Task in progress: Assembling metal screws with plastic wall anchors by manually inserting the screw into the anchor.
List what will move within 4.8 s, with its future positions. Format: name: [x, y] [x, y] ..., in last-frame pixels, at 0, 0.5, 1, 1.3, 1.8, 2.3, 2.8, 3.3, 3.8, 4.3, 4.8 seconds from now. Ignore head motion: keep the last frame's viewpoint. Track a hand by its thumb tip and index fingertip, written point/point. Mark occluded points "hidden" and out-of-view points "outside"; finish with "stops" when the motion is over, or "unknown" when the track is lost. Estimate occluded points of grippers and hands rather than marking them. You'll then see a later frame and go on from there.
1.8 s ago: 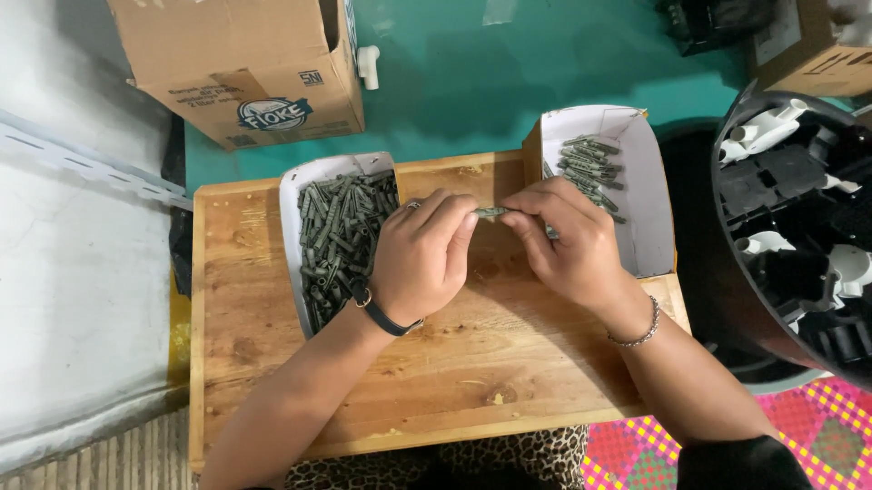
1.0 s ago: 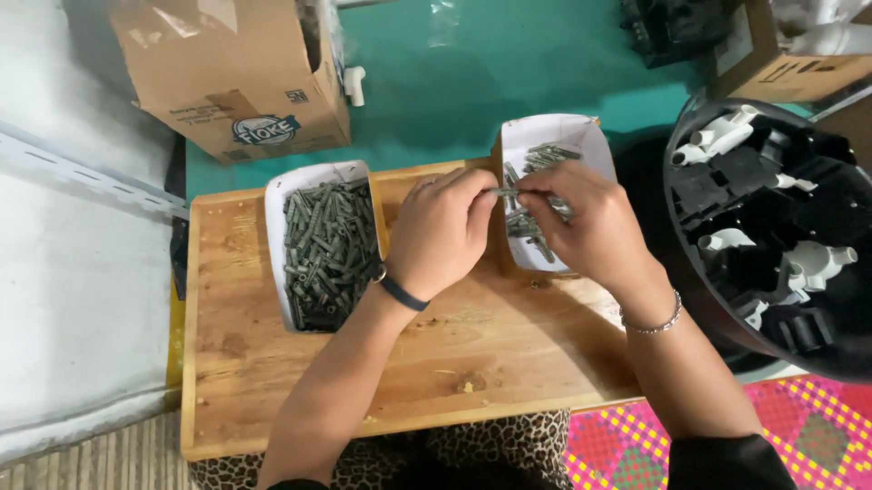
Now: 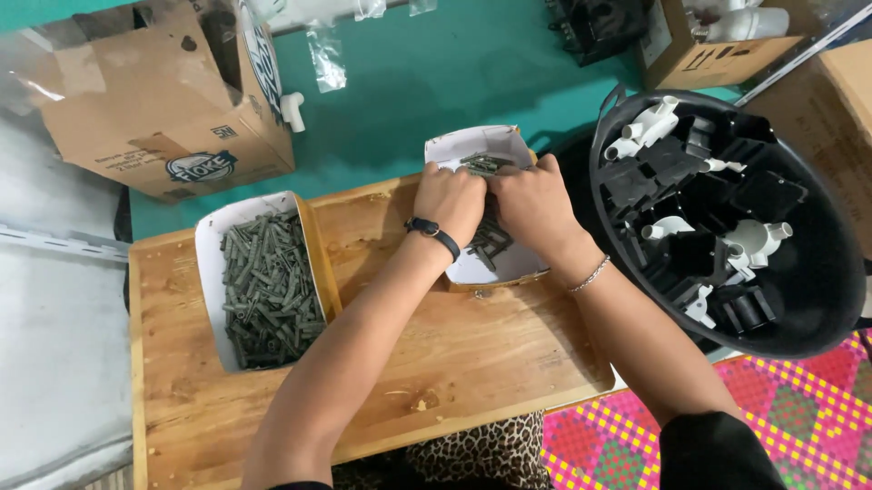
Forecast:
grey-green plastic wall anchor: hidden hidden hidden hidden hidden [250, 262] [242, 259] [322, 230] [358, 240] stops
left hand: [467, 190]/[470, 201] [439, 222]/[434, 216] [264, 290]/[257, 258] [274, 303]/[267, 269] [259, 278]/[263, 271] [245, 268]/[252, 262] [238, 263]/[244, 255] [315, 231]/[329, 219] [352, 241]/[362, 234] [341, 251]/[352, 236] [350, 246]/[352, 233]
right hand: [501, 198]/[500, 196] [454, 199]/[458, 199] [281, 278]/[272, 268] [288, 294]/[277, 270] [261, 268]/[259, 264] [257, 254]/[252, 254] [253, 254]/[250, 253] [332, 230]/[323, 223] [365, 249]/[366, 239] [363, 250]/[361, 239] [367, 236]/[359, 227]

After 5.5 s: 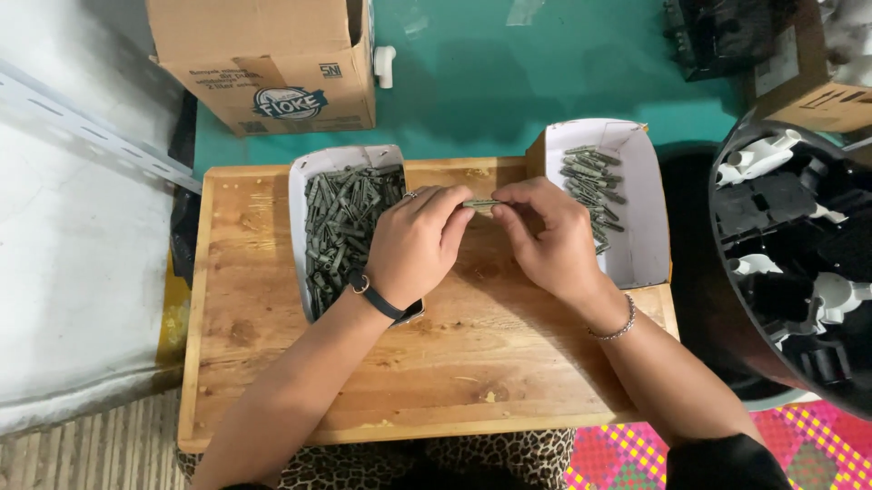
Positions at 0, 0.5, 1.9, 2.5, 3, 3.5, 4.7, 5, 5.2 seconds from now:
grey-green plastic wall anchor: [480, 203] [482, 203] [487, 202] [486, 200] [485, 200] [488, 200] [487, 212] [491, 205] [497, 201]
left hand: [468, 209]/[471, 196] [468, 205]/[472, 196] [472, 205]/[474, 198] [472, 201]/[473, 195] [471, 203]/[472, 194] [476, 205]/[476, 197] [477, 222]/[482, 221] [478, 214]/[490, 207] [479, 214]/[497, 199]

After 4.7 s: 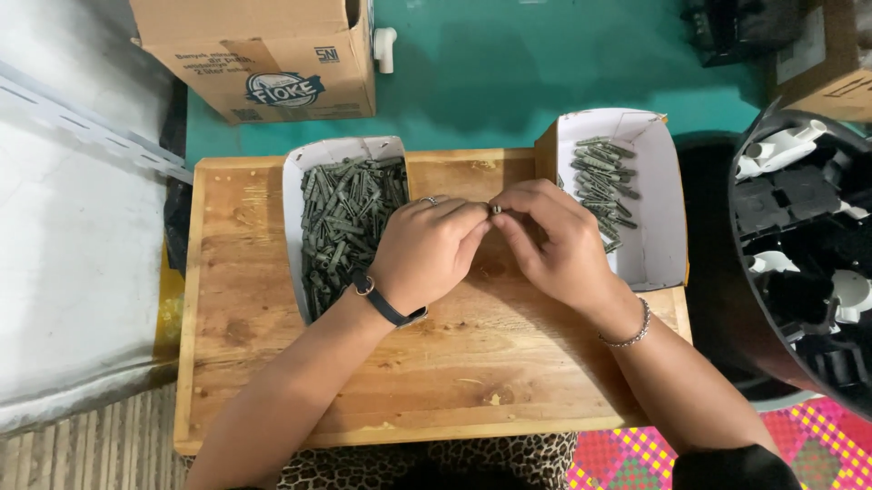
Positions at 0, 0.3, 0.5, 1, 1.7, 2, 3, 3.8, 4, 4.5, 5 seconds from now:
left hand: [484, 220]/[489, 219] [485, 213]/[498, 205] [487, 214]/[507, 198] [486, 219]/[508, 202] [486, 220]/[506, 206] [496, 220]/[503, 196] [477, 202]/[480, 198] [472, 202]/[486, 196] [473, 201]/[484, 195] stops
right hand: [493, 213]/[494, 205] [500, 208]/[498, 197] [507, 210]/[518, 188] [497, 207]/[502, 201] [497, 208]/[506, 206] [502, 215]/[506, 208] [511, 199]/[506, 189] [510, 208]/[508, 202] stops

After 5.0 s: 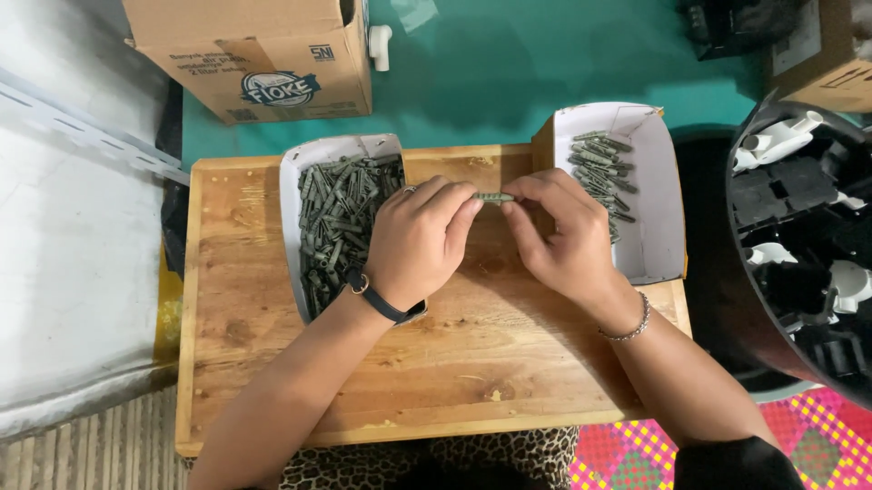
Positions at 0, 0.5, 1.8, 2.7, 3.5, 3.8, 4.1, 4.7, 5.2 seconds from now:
grey-green plastic wall anchor: [493, 197] [491, 198] [494, 198] [499, 197] [500, 200] [500, 200] [498, 202] [499, 202] [508, 208]
left hand: [474, 200]/[475, 193] [476, 200]/[480, 199] [471, 195]/[474, 206] [479, 198]/[488, 195] [480, 200]/[485, 199] [480, 201]/[485, 199] [479, 200]/[484, 201] [475, 204]/[483, 204] [486, 212]/[498, 209]

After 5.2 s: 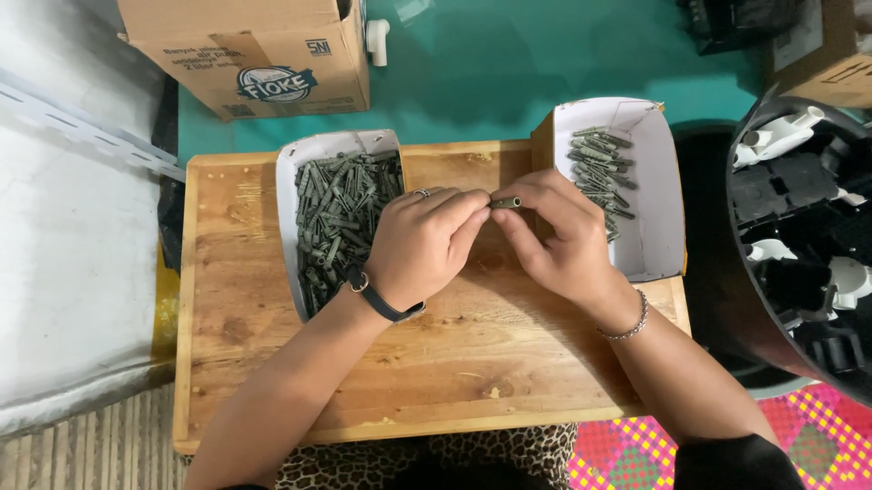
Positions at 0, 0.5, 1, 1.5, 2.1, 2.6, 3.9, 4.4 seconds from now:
grey-green plastic wall anchor: [504, 203] [504, 196] [503, 195] [503, 189] [499, 192] [486, 198] stops
left hand: [482, 207]/[495, 204] [487, 211]/[495, 203] [478, 214]/[497, 199] [479, 218]/[497, 199] [482, 213]/[491, 195] [475, 198]/[483, 181] [474, 196]/[488, 190] [476, 197]/[484, 195]
right hand: [493, 206]/[494, 198] [496, 202]/[500, 192] [493, 200]/[495, 194] [495, 200]/[503, 196] [499, 204]/[503, 196] [496, 202]/[494, 191] [510, 197]/[505, 193] [510, 195]/[505, 191]

